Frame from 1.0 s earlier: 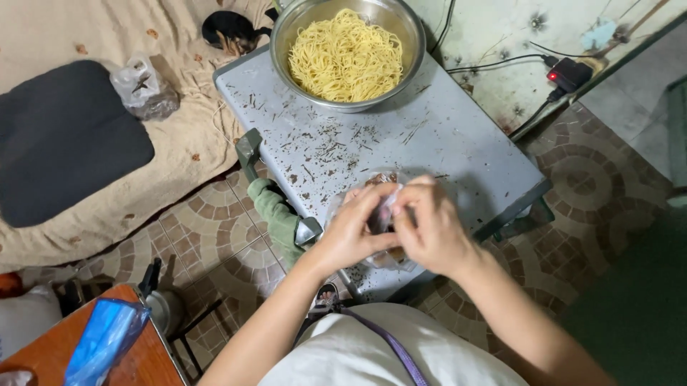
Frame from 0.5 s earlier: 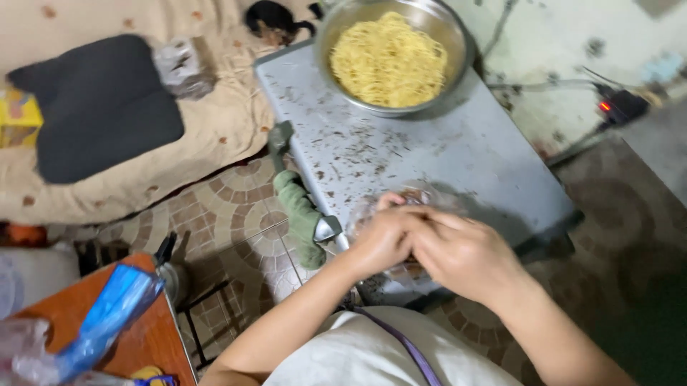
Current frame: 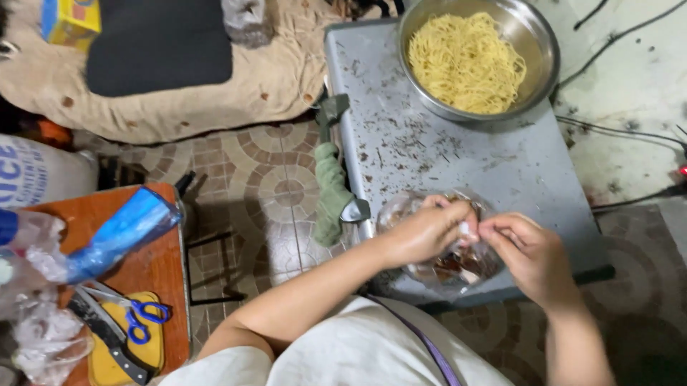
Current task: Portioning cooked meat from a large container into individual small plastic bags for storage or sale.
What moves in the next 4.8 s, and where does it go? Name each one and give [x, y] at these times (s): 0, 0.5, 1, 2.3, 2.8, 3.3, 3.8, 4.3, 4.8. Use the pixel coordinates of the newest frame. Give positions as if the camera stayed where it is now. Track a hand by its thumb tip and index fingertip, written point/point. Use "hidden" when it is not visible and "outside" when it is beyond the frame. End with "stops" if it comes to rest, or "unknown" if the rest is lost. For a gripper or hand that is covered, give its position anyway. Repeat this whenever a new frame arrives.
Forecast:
clear plastic bag of cooked meat: [442, 244] [444, 251] [458, 245] [452, 243] [454, 241] [456, 244] [460, 245] [456, 249] [449, 245]
left hand: [474, 231]/[473, 237] [469, 243]/[473, 237] [472, 228]/[458, 231] [452, 239]/[438, 239] [474, 230]/[465, 239] [481, 242]/[473, 237] [477, 239]/[475, 235] [471, 237]/[468, 228] [457, 239]/[458, 229]
right hand: [486, 235]/[483, 231] [471, 252]/[470, 246] [481, 224]/[471, 218] [484, 228]/[484, 225] [490, 231]/[489, 230] [480, 228]/[474, 223] [475, 228]/[475, 215] [467, 229]/[469, 228] [465, 234]/[468, 224]

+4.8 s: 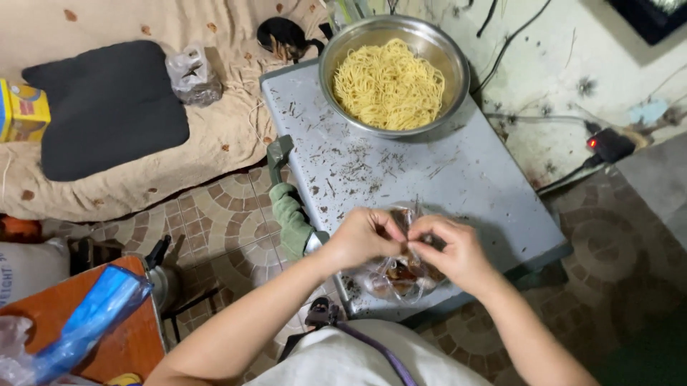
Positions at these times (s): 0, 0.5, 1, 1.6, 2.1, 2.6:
clear plastic bag of cooked meat: [399, 259] [400, 260] [402, 260] [411, 245] [402, 236] [406, 236]
left hand: [405, 253]/[405, 243] [407, 244]/[398, 254] [398, 239]/[403, 237] [343, 245]/[355, 235] [329, 253]/[333, 266] [337, 250]/[359, 258]
right hand: [411, 246]/[411, 236] [416, 243]/[410, 223] [417, 231]/[413, 228] [442, 208]/[432, 202] [444, 164]/[434, 165] [419, 195]/[405, 214]

